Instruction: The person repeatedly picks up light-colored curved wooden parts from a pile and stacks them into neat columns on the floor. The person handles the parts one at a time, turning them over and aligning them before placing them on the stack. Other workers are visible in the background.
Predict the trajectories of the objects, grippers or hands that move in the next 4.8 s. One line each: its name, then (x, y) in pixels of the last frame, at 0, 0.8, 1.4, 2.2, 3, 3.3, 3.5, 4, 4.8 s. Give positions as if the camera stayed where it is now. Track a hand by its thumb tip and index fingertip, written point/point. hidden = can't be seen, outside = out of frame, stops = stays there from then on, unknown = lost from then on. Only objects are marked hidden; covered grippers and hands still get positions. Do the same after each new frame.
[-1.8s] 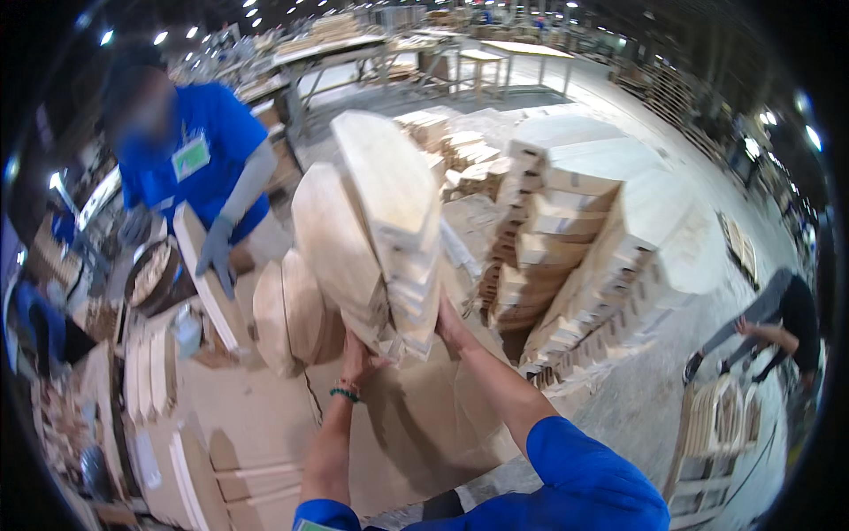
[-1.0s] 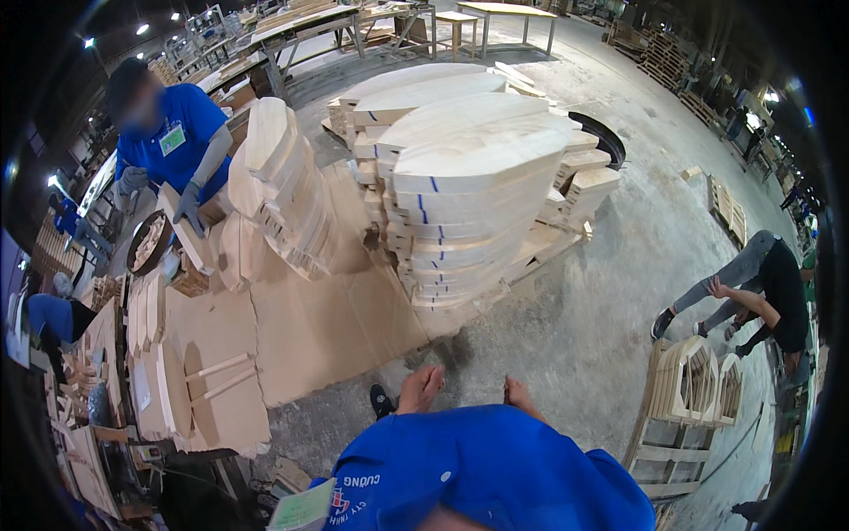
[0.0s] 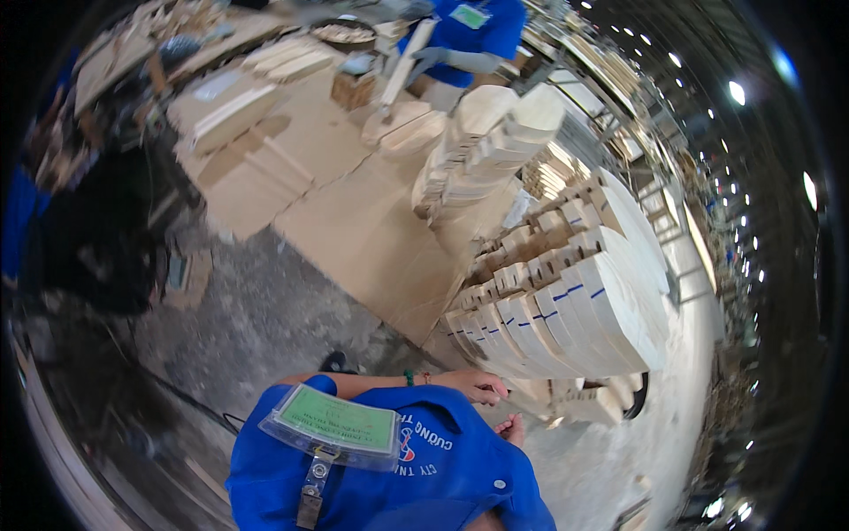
bunch of curved slotted wooden parts: (621, 312) (621, 312) (622, 332) (603, 348) (427, 79) (452, 67) (475, 75) (493, 93) (522, 99)
left hand: (496, 401)/(503, 395) (557, 390)/(551, 368) (609, 359)/(584, 351) (620, 365)/(594, 350) (415, 37)/(437, 55) (455, 40)/(467, 55) (486, 46)/(497, 58) (503, 64)/(506, 76) (472, 56)/(489, 74)
right hand: (522, 413)/(512, 416) (680, 372)/(662, 362) (671, 373)/(656, 360) (647, 409)/(634, 390) (516, 256)/(513, 240) (525, 226)/(520, 221) (555, 182)/(547, 178) (560, 117)/(546, 120) (548, 138)/(545, 135)

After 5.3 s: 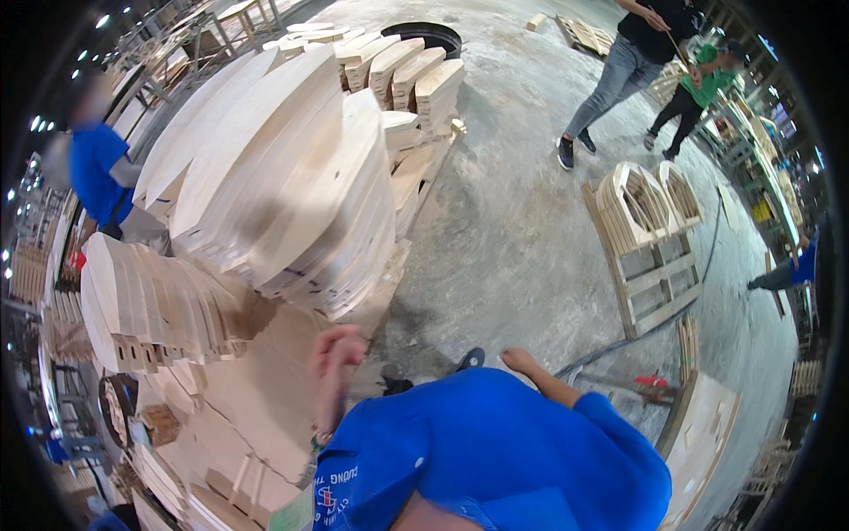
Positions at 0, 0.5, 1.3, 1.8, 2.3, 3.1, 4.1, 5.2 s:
pale curved wooden plank with pointed ends: hidden hidden (330, 52) (330, 52) (330, 52) (354, 41) (344, 34) (360, 25)
pale curved wooden plank with pointed ends: hidden hidden (315, 36) (315, 36) (315, 36) (315, 36) (315, 36) (359, 1)
left hand: (342, 342)/(350, 331) (548, 260)/(552, 259) (459, 127)/(468, 134) (432, 125)/(434, 130) (433, 114)/(434, 119) (368, 79)/(369, 81) (365, 49)/(350, 58) (375, 1)/(357, 2)
right hand: (499, 356)/(499, 354) (554, 338)/(546, 348) (487, 154)/(487, 165) (457, 65)/(455, 70) (386, 54)/(382, 53) (370, 42)/(368, 46) (364, 52)/(359, 46) outside

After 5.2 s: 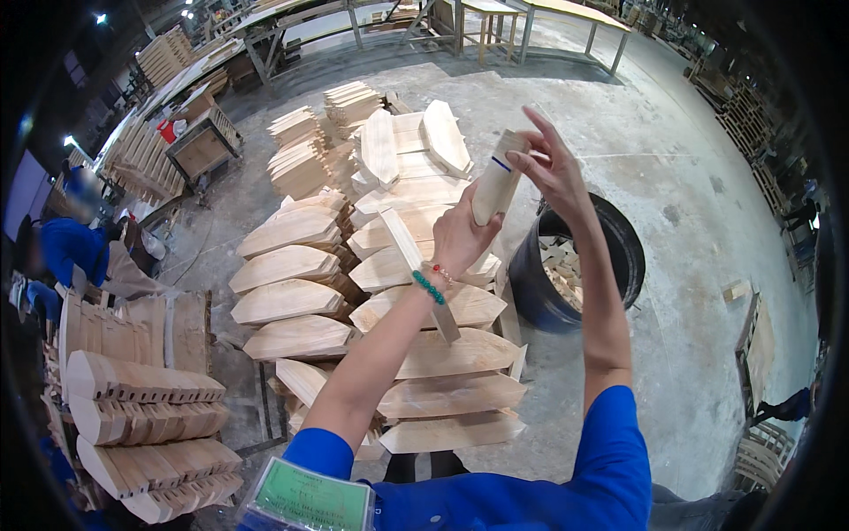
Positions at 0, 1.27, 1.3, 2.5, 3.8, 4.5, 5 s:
pale curved wooden plank with pointed ends: (418, 271) (397, 280) (398, 282) (355, 322) outside outside (134, 530)
pale curved wooden plank with pointed ends: (497, 182) (448, 262) (452, 263) (448, 272) (313, 441) (309, 435) (314, 498)
left hand: (503, 225)/(478, 191) (408, 288)/(376, 265) (406, 288)/(375, 266) (340, 329)/(339, 309) outside outside outside/(139, 519)
right hand: (511, 162)/(525, 113) (456, 270)/(457, 235) (458, 271)/(460, 236) (477, 302)/(456, 281) (316, 470)/(313, 454) (307, 479)/(309, 452) outside/(314, 515)

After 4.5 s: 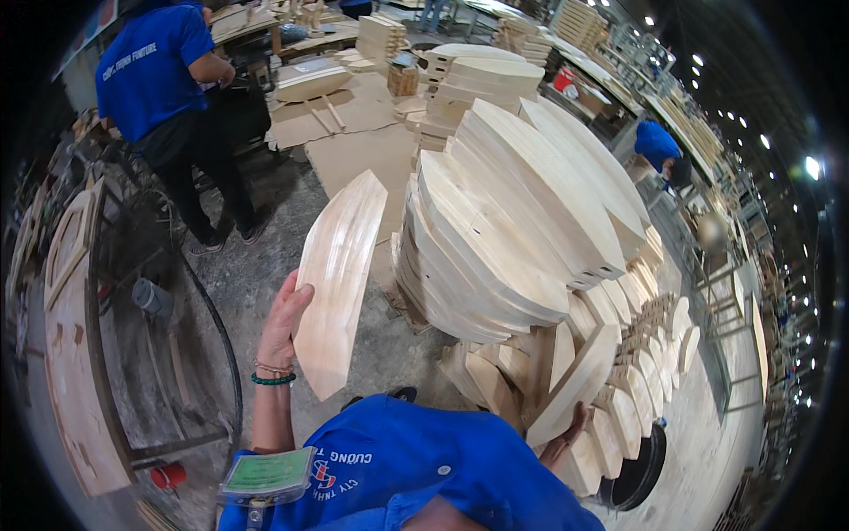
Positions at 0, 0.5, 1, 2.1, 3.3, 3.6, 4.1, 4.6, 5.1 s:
pale curved wooden plank with pointed ends: (338, 279) (465, 228) (494, 226) (528, 242) stops
pale curved wooden plank with pointed ends: (574, 385) (561, 420) (541, 448) (525, 401) (569, 367) stops
pale curved wooden plank with pointed ends: (585, 463) (585, 463) (585, 463) (585, 463) (585, 463) (584, 461) (598, 468) (668, 444) (658, 406)
pale curved wooden plank with pointed ends: hidden hidden hidden hidden hidden (556, 467) (573, 474) (645, 448) (658, 413)
left hand: (310, 286)/(316, 268) (460, 244)/(421, 213) (494, 286)/(454, 232) (527, 415)/(517, 416) (552, 463)/(542, 461) (573, 476)/(560, 479) (590, 477)/(576, 474) (660, 444)/(648, 444) (638, 400)/(630, 388)
right hand: (582, 408)/(578, 395) (562, 447)/(556, 429) (539, 475)/(538, 456) (533, 483)/(527, 475) (593, 488)/(581, 490) (587, 493)/(574, 492) (591, 500)/(577, 496) (656, 472)/(652, 460) (636, 423)/(659, 426)

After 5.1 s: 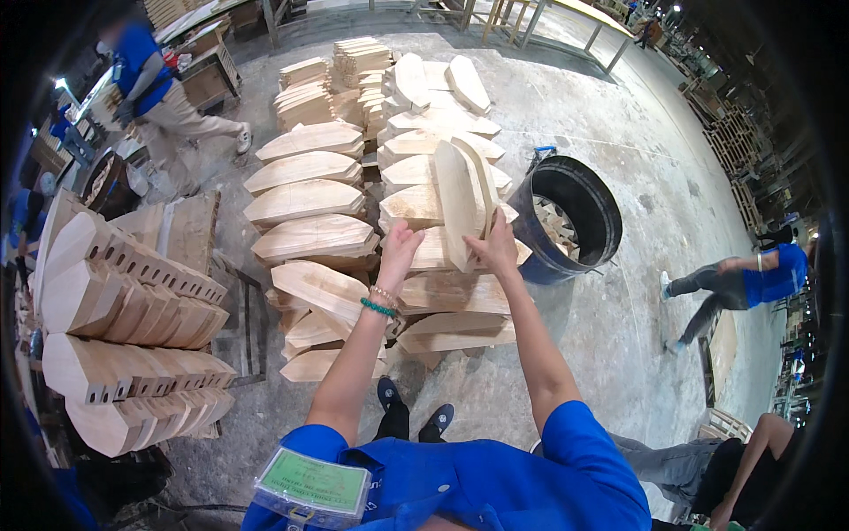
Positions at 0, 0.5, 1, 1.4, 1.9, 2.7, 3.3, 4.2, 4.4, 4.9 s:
pale curved wooden plank with pointed ends: (454, 206) (473, 175) (432, 205) (489, 176) (460, 220) (466, 223) (448, 217) (445, 237) (442, 260) (434, 264)
pale curved wooden plank with pointed ends: (479, 196) (498, 168) (450, 190) (512, 171) (482, 195) (493, 208) (481, 209) (464, 224) (475, 245) (468, 226)
left hand: (422, 230)/(407, 223) (364, 269)/(366, 259) (328, 292)/(331, 280) (325, 302)/(329, 290) (322, 295)/(327, 283) (450, 276)/(438, 260) (468, 255)/(441, 235) (480, 263)/(438, 247) (479, 268)/(430, 251) (449, 260)/(415, 254)
right hand: (465, 239)/(503, 203) (495, 173)/(515, 149) (443, 220)/(460, 169) (502, 170)/(521, 148) (470, 216)/(496, 171) (485, 216)/(509, 188) (493, 195)/(481, 201) (469, 240)/(469, 232) (463, 243)/(460, 234) (468, 230)/(485, 194)

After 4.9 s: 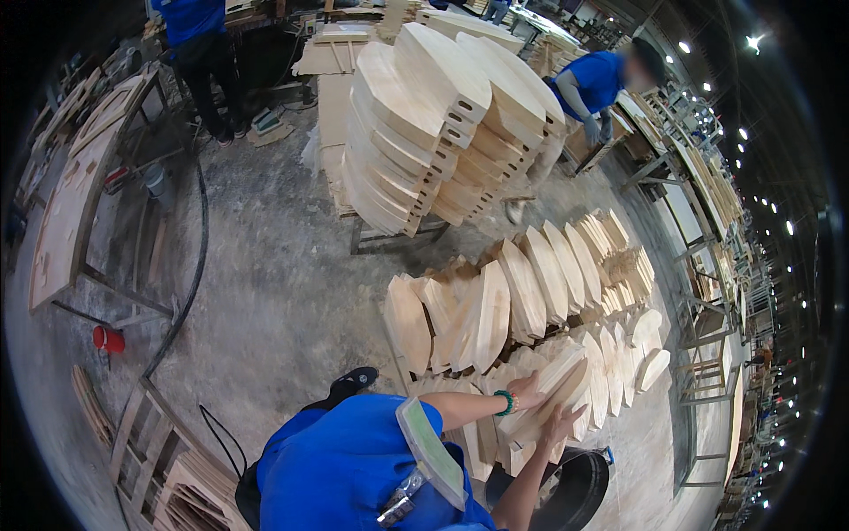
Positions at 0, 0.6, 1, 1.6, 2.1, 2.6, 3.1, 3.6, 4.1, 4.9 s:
pale curved wooden plank with pointed ends: (544, 385) (401, 153) (385, 64) (414, 88) (414, 88) (414, 88) (414, 88) (385, 66) (446, 33) (365, 104)
pale curved wooden plank with pointed ends: (562, 401) (545, 399) (538, 396) (576, 396) (554, 386) (544, 291) (321, 124) (292, 123) (353, 78) hidden
left hand: (545, 395)/(536, 370) (358, 160)/(344, 116) (351, 46)/(340, 48) (422, 213)/(428, 193) (529, 366)/(568, 331) (521, 279)/(522, 259) (288, 128)/(287, 109) (262, 122)/(267, 118) (328, 73)/(324, 73) (350, 124)/(356, 112)
right hand: (560, 402)/(589, 402) (555, 405)/(577, 396) (555, 397)/(574, 392) (581, 399)/(598, 391) (555, 392)/(564, 364) (629, 357)/(637, 339) (593, 363)/(601, 345) (416, 134)/(414, 90) (516, 94)/(529, 93) (452, 178)/(458, 164)

